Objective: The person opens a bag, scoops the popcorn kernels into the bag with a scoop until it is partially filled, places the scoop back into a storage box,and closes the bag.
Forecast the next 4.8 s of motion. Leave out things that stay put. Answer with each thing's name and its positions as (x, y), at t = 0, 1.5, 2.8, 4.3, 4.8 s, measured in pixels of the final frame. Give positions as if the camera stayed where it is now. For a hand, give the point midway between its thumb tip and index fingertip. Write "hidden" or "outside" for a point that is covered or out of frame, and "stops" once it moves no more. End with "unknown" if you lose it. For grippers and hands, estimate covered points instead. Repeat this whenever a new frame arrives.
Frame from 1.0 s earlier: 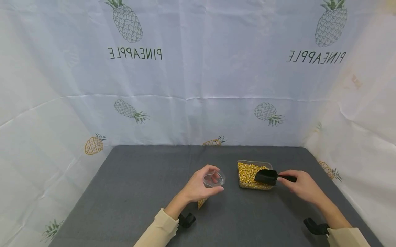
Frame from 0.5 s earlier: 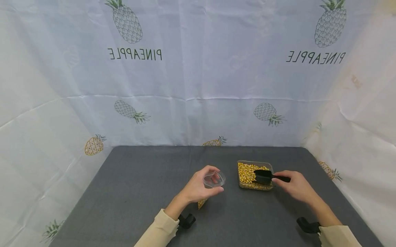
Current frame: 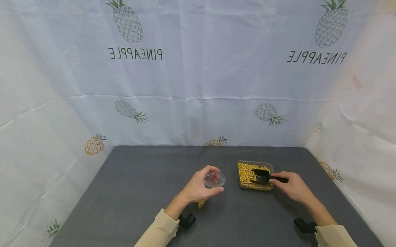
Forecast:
black plastic scoop: (265, 176) (269, 174) (257, 169) (237, 176) (235, 177)
right hand: (272, 181) (279, 178) (268, 172) (246, 178) (244, 179)

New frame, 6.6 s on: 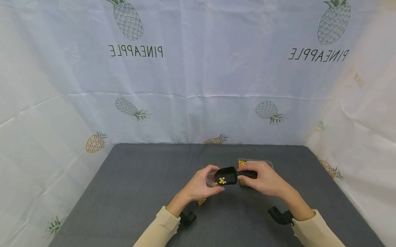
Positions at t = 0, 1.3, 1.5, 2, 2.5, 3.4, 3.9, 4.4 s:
black plastic scoop: (231, 176) (239, 173) (242, 173) (250, 172) (257, 172) (269, 175) stops
right hand: (238, 177) (247, 175) (251, 175) (260, 174) (268, 174) (279, 176) stops

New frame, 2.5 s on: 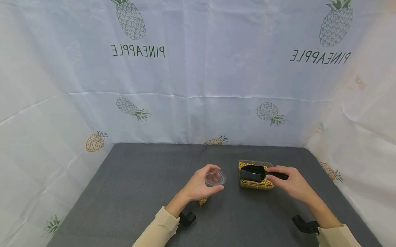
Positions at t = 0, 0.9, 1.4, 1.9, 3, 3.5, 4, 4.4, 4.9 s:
black plastic scoop: (258, 174) (269, 176) (273, 177) (271, 177) (266, 176) (265, 176) (266, 176) (268, 174) (268, 172)
right hand: (269, 175) (280, 178) (283, 179) (280, 179) (273, 179) (271, 180) (274, 179) (277, 177) (279, 176)

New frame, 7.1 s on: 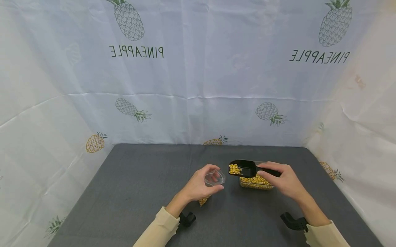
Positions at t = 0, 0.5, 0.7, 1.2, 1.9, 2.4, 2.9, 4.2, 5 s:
black plastic scoop: (249, 169) (243, 170) (241, 170) (238, 173) (235, 174) (232, 174) (232, 174) (231, 174) (239, 175)
right hand: (260, 172) (254, 172) (252, 172) (248, 174) (243, 175) (240, 174) (240, 174) (237, 176) (249, 177)

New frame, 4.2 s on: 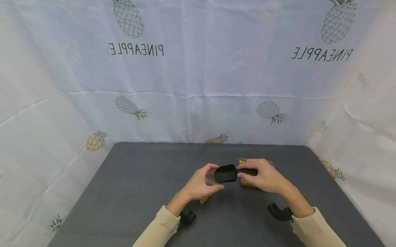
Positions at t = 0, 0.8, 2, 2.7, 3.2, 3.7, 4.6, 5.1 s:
black plastic scoop: (231, 173) (240, 174) (258, 177) (270, 177) (274, 176) (270, 177) (266, 176) (266, 175)
right hand: (238, 175) (250, 176) (268, 178) (280, 179) (284, 179) (280, 179) (274, 179) (273, 179)

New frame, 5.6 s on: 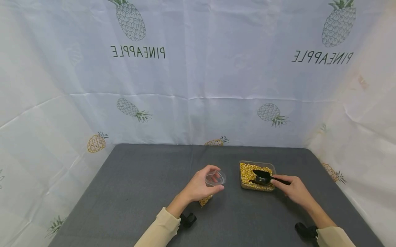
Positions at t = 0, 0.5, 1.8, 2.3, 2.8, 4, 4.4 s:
black plastic scoop: (265, 178) (268, 177) (269, 173) (265, 172) (259, 172) (245, 171) (242, 173)
right hand: (274, 181) (276, 180) (280, 176) (275, 176) (271, 175) (257, 174) (253, 175)

